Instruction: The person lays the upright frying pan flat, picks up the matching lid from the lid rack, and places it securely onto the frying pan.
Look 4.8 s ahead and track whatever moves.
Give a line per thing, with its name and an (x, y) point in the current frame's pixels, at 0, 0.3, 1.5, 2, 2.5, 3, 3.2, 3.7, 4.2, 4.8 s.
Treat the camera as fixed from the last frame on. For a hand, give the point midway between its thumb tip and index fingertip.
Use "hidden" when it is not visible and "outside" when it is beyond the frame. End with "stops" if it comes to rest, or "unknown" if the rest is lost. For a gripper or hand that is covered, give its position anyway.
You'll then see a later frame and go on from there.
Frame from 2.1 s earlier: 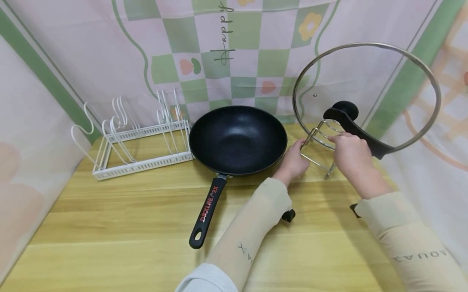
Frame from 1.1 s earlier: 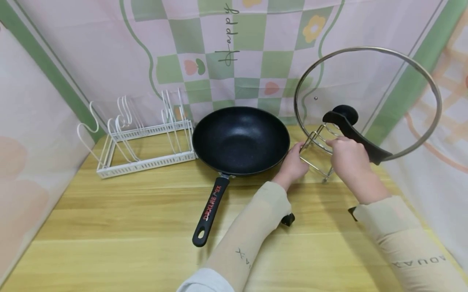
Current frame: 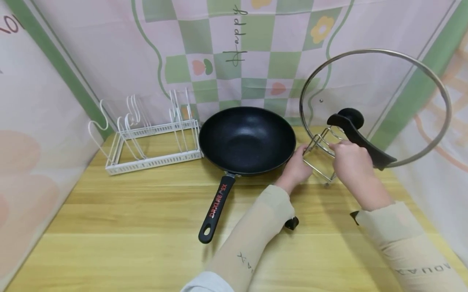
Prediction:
left hand: (319, 157) (319, 158) (316, 160) (316, 162) (316, 163) (317, 164) (318, 163) (322, 157) (328, 147) (336, 143)
right hand: (344, 148) (342, 148) (344, 154) (344, 155) (344, 157) (344, 161) (345, 162) (335, 154) (336, 131) (346, 120)

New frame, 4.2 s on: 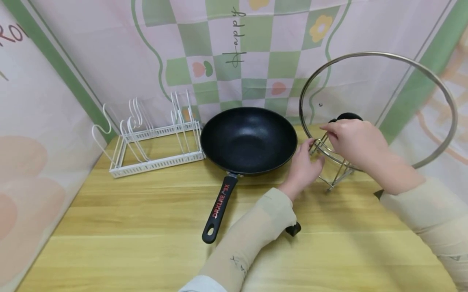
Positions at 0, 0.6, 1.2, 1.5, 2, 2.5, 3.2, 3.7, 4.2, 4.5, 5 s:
glass pan lid with black handle: (378, 112) (378, 112) (378, 113) (378, 113) (379, 113) (379, 110) (386, 100) (391, 95) (394, 86) (399, 81) (404, 72)
right hand: (336, 129) (346, 118) (350, 128) (349, 128) (350, 128) (351, 127) (357, 118) (360, 115) (364, 109) (369, 106) (378, 101)

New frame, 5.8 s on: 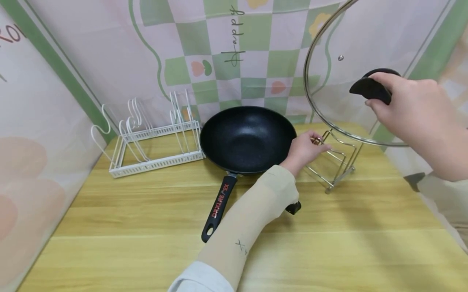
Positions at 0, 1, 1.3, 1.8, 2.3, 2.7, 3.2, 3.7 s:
glass pan lid with black handle: (400, 64) (391, 61) (388, 59) (382, 60) (373, 60) (363, 62) (343, 63) (330, 67)
left hand: (336, 145) (314, 112) (309, 109) (302, 110) (295, 116) (288, 117) (278, 118) (270, 120)
right hand: (381, 93) (369, 89) (365, 88) (359, 86) (351, 88) (342, 88) (331, 85) (324, 85)

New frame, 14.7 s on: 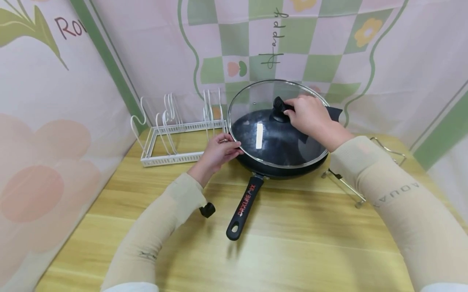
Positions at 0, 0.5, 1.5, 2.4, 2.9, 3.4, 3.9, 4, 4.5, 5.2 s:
glass pan lid with black handle: (279, 123) (280, 125) (278, 128) (278, 132) (277, 133) (276, 135) (277, 136) (278, 136) stops
right hand: (294, 106) (295, 107) (291, 107) (290, 111) (288, 113) (287, 116) (287, 117) (287, 117) (286, 119) (288, 121)

